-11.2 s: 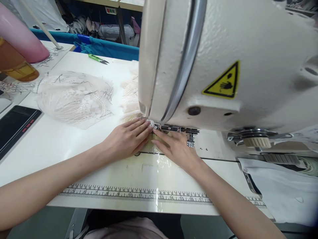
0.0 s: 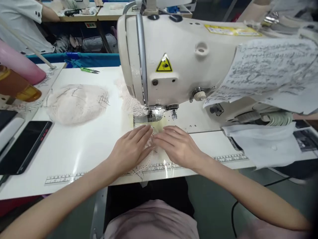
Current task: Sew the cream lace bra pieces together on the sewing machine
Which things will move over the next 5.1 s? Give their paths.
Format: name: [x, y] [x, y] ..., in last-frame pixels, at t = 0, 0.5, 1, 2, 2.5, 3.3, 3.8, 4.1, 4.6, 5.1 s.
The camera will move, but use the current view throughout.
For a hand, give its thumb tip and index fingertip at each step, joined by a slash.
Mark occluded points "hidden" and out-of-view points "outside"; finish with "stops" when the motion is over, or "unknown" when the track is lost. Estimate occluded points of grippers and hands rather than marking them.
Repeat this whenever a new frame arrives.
cream lace bra piece: [145, 150] [143, 139] [140, 136] [141, 132] [135, 114] [138, 115] [140, 119] [140, 118] [139, 115] [137, 113]
left hand: [152, 148]/[152, 132] [149, 131]/[151, 120] [148, 127]/[151, 119] [147, 128]/[149, 119] [123, 131]/[131, 130] [138, 120]/[143, 125] [143, 128]/[151, 121] [141, 128]/[150, 120] [146, 127]/[151, 119] [141, 127]/[151, 122]
right hand: [162, 141]/[154, 142] [161, 123]/[152, 123] [162, 123]/[152, 120] [161, 122]/[152, 122] [157, 127]/[150, 127] [159, 126]/[150, 127] [155, 127]/[149, 128] [155, 126]/[149, 127] stops

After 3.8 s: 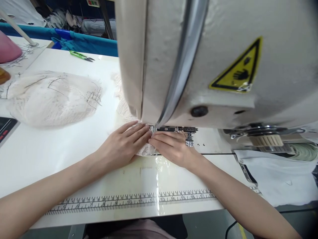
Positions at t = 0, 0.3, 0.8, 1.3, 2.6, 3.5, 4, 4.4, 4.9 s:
cream lace bra piece: [138, 130] [137, 129] [137, 125] [135, 122] [134, 118] [133, 115] [132, 114] [132, 114] [133, 123]
left hand: [141, 143]/[151, 134] [138, 143]/[151, 132] [144, 143]/[152, 132] [138, 142]/[152, 136] [140, 140]/[146, 130] [144, 141]/[147, 130] [141, 140]/[145, 138] [138, 136]/[141, 137] [139, 144]/[137, 145]
right hand: [156, 143]/[148, 143] [156, 142]/[148, 142] [161, 139]/[152, 140] [159, 140]/[150, 139] [157, 140]/[151, 140] [161, 136]/[154, 133] [163, 135]/[154, 134] [159, 137]/[152, 136] [150, 147]/[146, 147]

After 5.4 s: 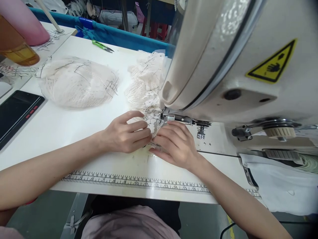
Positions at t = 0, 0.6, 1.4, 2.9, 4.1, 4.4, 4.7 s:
cream lace bra piece: [147, 116] [146, 119] [146, 122] [149, 122] [147, 115] stops
left hand: [148, 134]/[144, 137] [150, 139]/[160, 125] [145, 136]/[158, 122] [151, 135]/[160, 132] [150, 130]/[158, 123] stops
right hand: [154, 145]/[155, 141] [155, 143]/[153, 144] [155, 142]/[152, 143] [169, 135]/[163, 135] [167, 131]/[160, 129] [168, 128]/[162, 128] [167, 127]/[163, 123]

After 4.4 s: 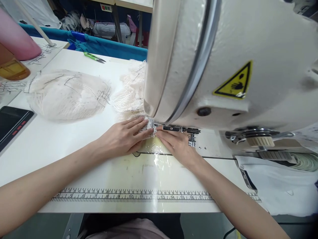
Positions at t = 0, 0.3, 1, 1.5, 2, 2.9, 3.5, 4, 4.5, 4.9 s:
cream lace bra piece: [140, 122] [140, 122] [138, 120] [136, 118] [137, 118] [135, 115] stops
cream lace bra piece: [69, 95] [69, 95] [69, 95] [69, 95] [69, 95] [64, 93] [72, 97] [87, 146] [146, 166] [144, 153]
left hand: [143, 139]/[152, 131] [144, 139]/[153, 131] [145, 137]/[151, 130] [147, 137]/[153, 128] [146, 138]/[151, 128] [98, 104]/[97, 102] [55, 87]/[60, 89] [90, 116]/[88, 121] [151, 152]/[155, 141] [149, 144]/[156, 132]
right hand: [161, 135]/[156, 135] [160, 134]/[156, 130] [159, 138]/[155, 130] [157, 141]/[153, 130] [158, 140]/[155, 129] [166, 132]/[164, 135] [164, 132]/[163, 134] [165, 130]/[162, 130] [169, 135]/[160, 132] [167, 135]/[157, 131]

